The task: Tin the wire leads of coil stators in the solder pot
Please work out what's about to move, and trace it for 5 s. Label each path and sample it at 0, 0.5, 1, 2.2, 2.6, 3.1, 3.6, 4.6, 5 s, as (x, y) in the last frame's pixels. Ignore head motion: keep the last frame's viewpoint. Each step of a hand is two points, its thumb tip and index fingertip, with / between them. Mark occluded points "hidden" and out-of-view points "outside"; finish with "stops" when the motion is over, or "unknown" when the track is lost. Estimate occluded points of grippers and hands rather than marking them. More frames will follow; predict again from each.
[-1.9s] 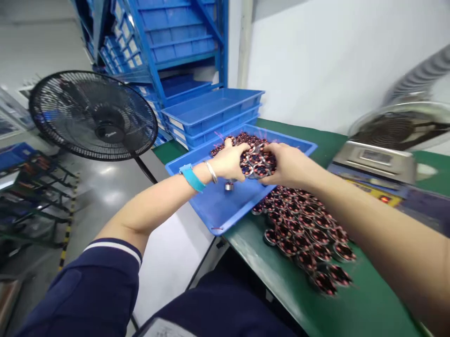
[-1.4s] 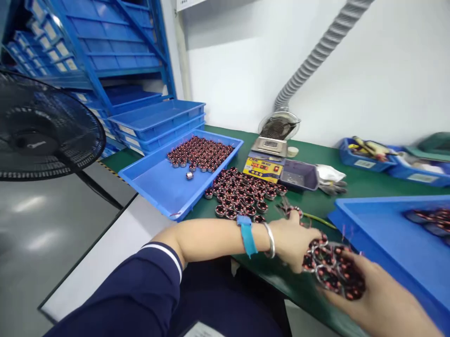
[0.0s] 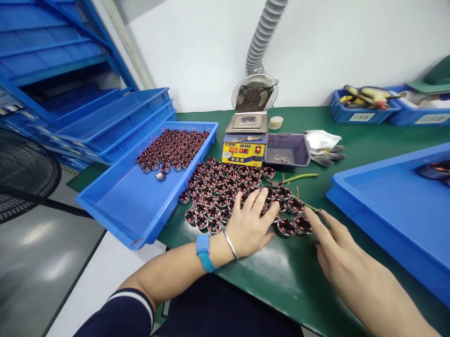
green-handled cutting pliers: (290, 184) (290, 184) (288, 188) (327, 150) stops
copper coil stator: hidden (293, 254) (291, 263) (288, 249) (282, 238) (271, 251) (266, 257) (263, 257) (264, 262)
left hand: (279, 236)/(281, 211) (319, 298)/(310, 261) (298, 273)/(303, 255) (287, 257)/(288, 247) (282, 242)/(282, 235) (281, 261)/(271, 246) (280, 271)/(261, 256) (276, 274)/(252, 253) (270, 249)/(263, 248)
right hand: (320, 242)/(306, 208) (311, 194)/(302, 190) (297, 196)/(290, 194) (314, 125)/(323, 128) (311, 244)/(320, 210) (303, 239)/(309, 226) (280, 231)/(281, 242) (276, 232)/(274, 240) (265, 246)/(267, 231)

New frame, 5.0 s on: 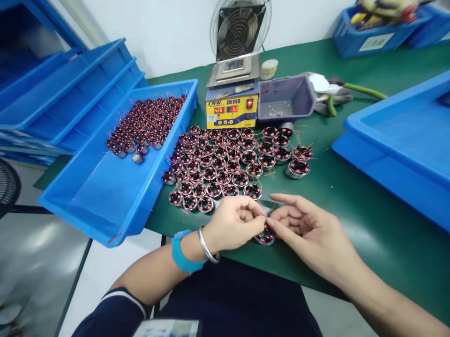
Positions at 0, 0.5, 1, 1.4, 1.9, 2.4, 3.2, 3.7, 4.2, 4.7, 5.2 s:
copper coil stator: (264, 234) (266, 236) (264, 237) (265, 237) (265, 239) (268, 241) (270, 241) (271, 240) (271, 241) stops
left hand: (270, 219)/(262, 219) (274, 216)/(265, 215) (269, 218)/(264, 216) (268, 218)/(263, 216) (269, 223)/(264, 216) (275, 221)/(271, 205) (277, 215)/(273, 215) (284, 219)/(278, 222) (282, 216)/(275, 219) (279, 219)/(275, 221) (278, 221)/(275, 223)
right hand: (264, 218)/(266, 199) (276, 221)/(268, 206) (274, 219)/(265, 204) (270, 218)/(265, 204) (275, 216)/(271, 219) (288, 216)/(278, 213) (288, 214)/(278, 210) (287, 214)/(277, 215) (286, 218)/(275, 217) (287, 217)/(274, 219) (298, 227)/(279, 220)

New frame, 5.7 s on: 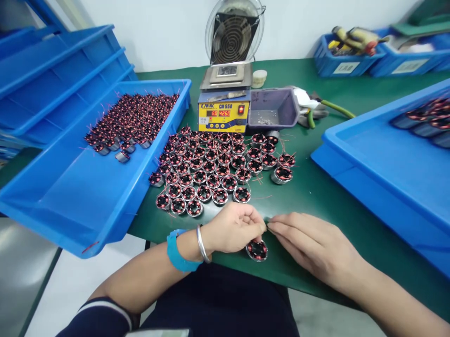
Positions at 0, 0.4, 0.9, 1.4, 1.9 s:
right hand: (278, 231)/(267, 229) (266, 223)/(277, 243) (288, 242)/(266, 235) (270, 235)/(269, 233) (267, 224)/(278, 251)

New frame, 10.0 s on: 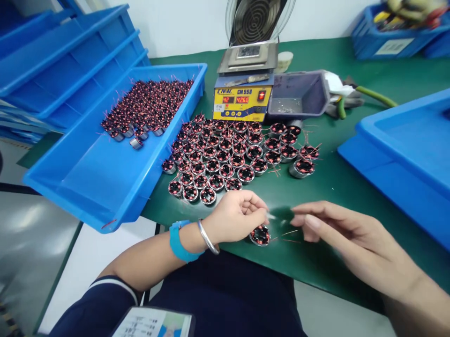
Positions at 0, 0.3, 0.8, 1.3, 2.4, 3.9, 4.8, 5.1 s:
copper coil stator: (259, 235) (258, 236) (257, 243) (254, 244) (258, 240) (260, 239) (261, 239) (261, 242)
left hand: (268, 214)/(266, 212) (271, 217)/(272, 216) (283, 232)/(279, 230) (279, 233)/(279, 233) (295, 232)/(278, 224) (295, 226)/(279, 225) (282, 223)/(279, 225) (283, 229)/(280, 228)
right hand: (300, 218)/(285, 212) (289, 228)/(290, 236) (284, 222)/(285, 235) (292, 241)/(296, 255) (299, 217)/(297, 229) (293, 233)/(282, 229) (296, 231)/(283, 225) (287, 220)/(288, 241)

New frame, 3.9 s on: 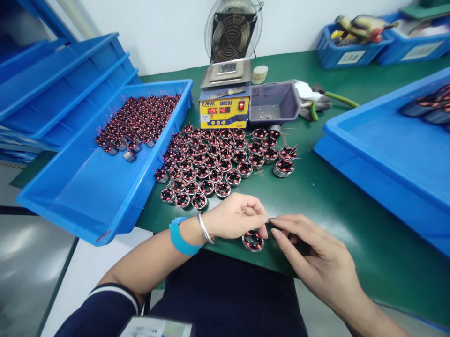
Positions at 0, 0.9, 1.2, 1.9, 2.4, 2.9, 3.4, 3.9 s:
left hand: (278, 223)/(265, 223) (268, 221)/(265, 223) (269, 227)/(266, 226) (269, 229)/(267, 230) (269, 231)/(268, 232) (268, 230)/(266, 230) (270, 234)/(267, 233) (270, 197)/(256, 200)
right hand: (276, 229)/(267, 226) (279, 227)/(268, 223) (269, 217)/(273, 237) (270, 222)/(276, 244) (273, 224)/(276, 242) (276, 227)/(272, 236) (284, 234)/(267, 234) (254, 236)/(259, 226)

